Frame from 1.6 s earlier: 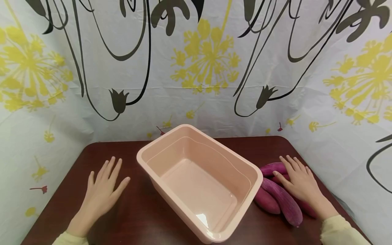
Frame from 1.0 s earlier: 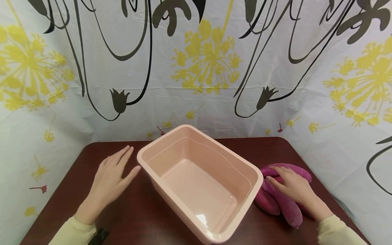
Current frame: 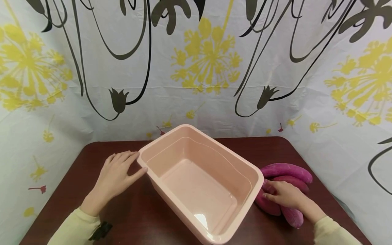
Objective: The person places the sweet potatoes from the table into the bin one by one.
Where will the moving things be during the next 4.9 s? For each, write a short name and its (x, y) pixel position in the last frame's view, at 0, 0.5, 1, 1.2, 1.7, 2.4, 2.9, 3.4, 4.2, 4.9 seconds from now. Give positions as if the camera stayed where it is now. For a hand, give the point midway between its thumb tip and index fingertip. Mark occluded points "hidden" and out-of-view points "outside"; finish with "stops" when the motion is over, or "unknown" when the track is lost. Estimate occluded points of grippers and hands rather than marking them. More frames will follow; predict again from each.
short dark red sweet potato: (266, 203) (266, 203) (265, 206) (264, 206) (263, 207) (263, 206) (268, 202) (275, 190) (286, 173) (280, 159)
right hand: (266, 192) (263, 197) (260, 194) (259, 195) (255, 196) (255, 194) (261, 189) (273, 185) (283, 168) (277, 156)

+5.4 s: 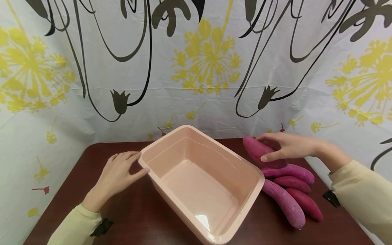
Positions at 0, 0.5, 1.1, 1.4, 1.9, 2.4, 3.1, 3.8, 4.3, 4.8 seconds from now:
short dark red sweet potato: (263, 153) (243, 149) (222, 146) (211, 146) (199, 146) (189, 151) (182, 162) (181, 175) (181, 186) (185, 192)
right hand: (261, 151) (243, 149) (219, 145) (209, 146) (197, 144) (187, 150) (179, 163) (181, 176) (180, 188) (183, 196)

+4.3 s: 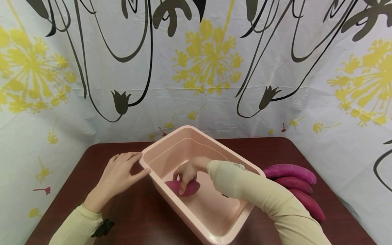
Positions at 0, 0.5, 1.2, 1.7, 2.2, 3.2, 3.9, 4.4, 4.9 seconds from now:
short dark red sweet potato: (183, 187) (186, 193) (189, 202) (184, 201) stops
right hand: (181, 189) (184, 197) (185, 200) (181, 190) (184, 179) (212, 153) (232, 145) (248, 144) (262, 154)

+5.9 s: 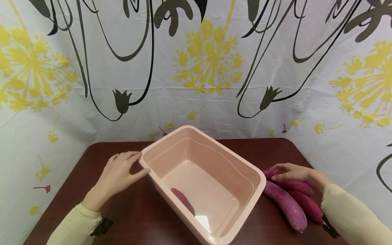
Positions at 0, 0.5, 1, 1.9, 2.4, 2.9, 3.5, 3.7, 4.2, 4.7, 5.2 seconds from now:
long curved purple sweet potato: (284, 199) (284, 199) (283, 199) (281, 202) (281, 201) (280, 202) (284, 193) (287, 190) (291, 182) (297, 174) (297, 163)
right hand: (275, 175) (277, 183) (273, 188) (272, 190) (271, 190) (271, 189) (274, 181) (276, 178) (282, 171) (287, 163) (286, 154)

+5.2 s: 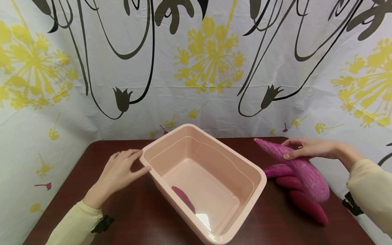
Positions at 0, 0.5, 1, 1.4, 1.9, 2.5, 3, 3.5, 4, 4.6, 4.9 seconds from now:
long curved purple sweet potato: (298, 163) (291, 155) (275, 148) (259, 144) (242, 144) (223, 147) (211, 152) (204, 157) (200, 164) (196, 173) (197, 175)
right hand: (287, 153) (279, 144) (263, 138) (249, 137) (232, 136) (211, 140) (199, 147) (195, 153) (191, 160) (188, 171) (190, 173)

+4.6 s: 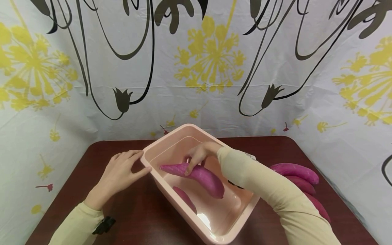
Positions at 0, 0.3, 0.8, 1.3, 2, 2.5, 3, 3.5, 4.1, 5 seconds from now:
long curved purple sweet potato: (197, 173) (198, 176) (200, 181) (199, 184) stops
right hand: (189, 171) (191, 173) (193, 178) (192, 183) (191, 182) (192, 176) (193, 164) (202, 155) (217, 145) (253, 140)

